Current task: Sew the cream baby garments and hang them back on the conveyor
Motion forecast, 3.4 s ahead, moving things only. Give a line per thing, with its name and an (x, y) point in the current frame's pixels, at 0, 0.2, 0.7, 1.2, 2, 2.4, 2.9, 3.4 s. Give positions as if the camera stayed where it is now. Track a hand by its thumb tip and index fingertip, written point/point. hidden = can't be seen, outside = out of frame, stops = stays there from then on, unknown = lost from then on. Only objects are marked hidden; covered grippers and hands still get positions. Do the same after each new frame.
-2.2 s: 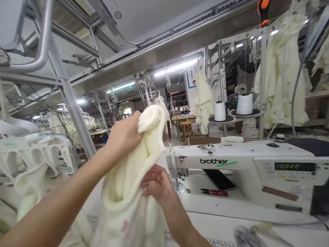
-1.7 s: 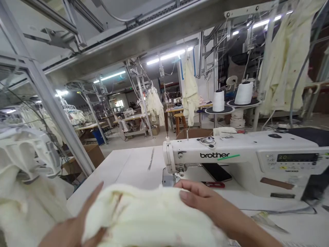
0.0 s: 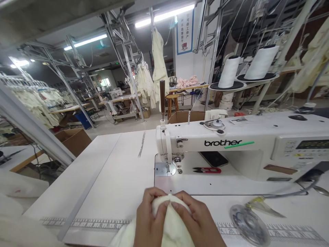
cream baby garment: (170, 226) (171, 224) (167, 218) (168, 221) (171, 212) (170, 212) (169, 220) (169, 216)
left hand: (163, 198)/(162, 191) (167, 191)/(170, 189) (165, 172)/(165, 174) (164, 168)/(166, 170) (164, 166)/(166, 168) (164, 167)/(166, 167) (164, 165)/(166, 166) (164, 165)/(166, 164)
right hand: (173, 204)/(173, 211) (175, 195)/(168, 198) (172, 172)/(173, 175) (174, 168)/(174, 172) (175, 169)/(172, 171) (177, 170)/(175, 174) (178, 170)/(176, 172) (176, 166)/(175, 170)

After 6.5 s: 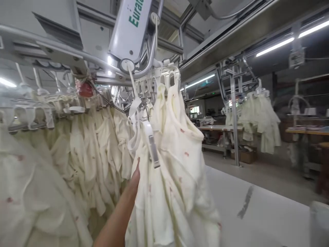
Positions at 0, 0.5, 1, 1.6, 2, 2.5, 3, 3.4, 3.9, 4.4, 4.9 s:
cream baby garment: hidden (121, 212) (227, 220) outside outside outside outside outside outside outside outside

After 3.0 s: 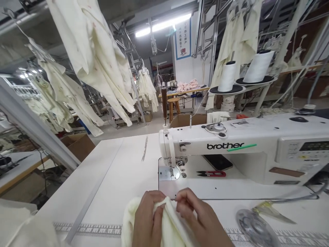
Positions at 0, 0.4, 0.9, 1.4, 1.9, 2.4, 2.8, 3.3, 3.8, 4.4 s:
cream baby garment: (167, 226) (171, 223) (170, 214) (173, 217) (174, 216) (173, 224) (173, 227) (175, 229) (173, 222) (173, 221)
left hand: (161, 203)/(165, 203) (167, 190)/(168, 188) (170, 173)/(170, 175) (168, 171)/(169, 173) (167, 171)/(169, 172) (167, 170)/(168, 170) (167, 169)/(168, 169) stops
right hand: (174, 206)/(175, 209) (176, 191)/(169, 194) (177, 173)/(179, 178) (180, 174)/(178, 176) (180, 174)/(179, 176) (180, 171)/(178, 175) stops

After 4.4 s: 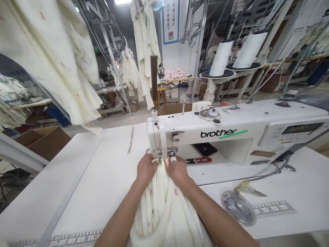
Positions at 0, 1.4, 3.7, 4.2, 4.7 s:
cream baby garment: (162, 209) (162, 198) hidden hidden hidden

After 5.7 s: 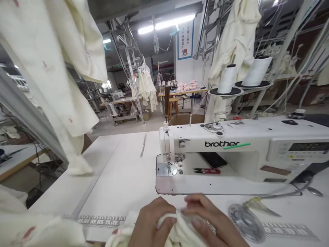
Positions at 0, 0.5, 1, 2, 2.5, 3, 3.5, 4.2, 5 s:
cream baby garment: (172, 235) (174, 235) (167, 229) (167, 213) (168, 221) (171, 219) (172, 201) (170, 207) (169, 208)
left hand: (172, 219)/(178, 220) (171, 215)/(177, 217) (156, 205)/(163, 201) (167, 172)/(167, 177) (165, 169)/(167, 172) (165, 168)/(167, 170) (164, 168)/(167, 169) (164, 168)/(167, 168) (164, 166)/(165, 166)
right hand: (189, 219)/(185, 225) (179, 208)/(183, 214) (171, 212)/(171, 211) (172, 173)/(177, 182) (174, 171)/(175, 174) (178, 172)/(177, 176) (180, 172)/(177, 173) (180, 172)/(177, 174) (180, 164)/(177, 166)

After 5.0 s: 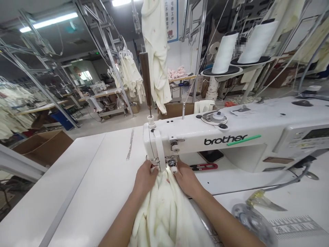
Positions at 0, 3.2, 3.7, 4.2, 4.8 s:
cream baby garment: (164, 213) outside stops

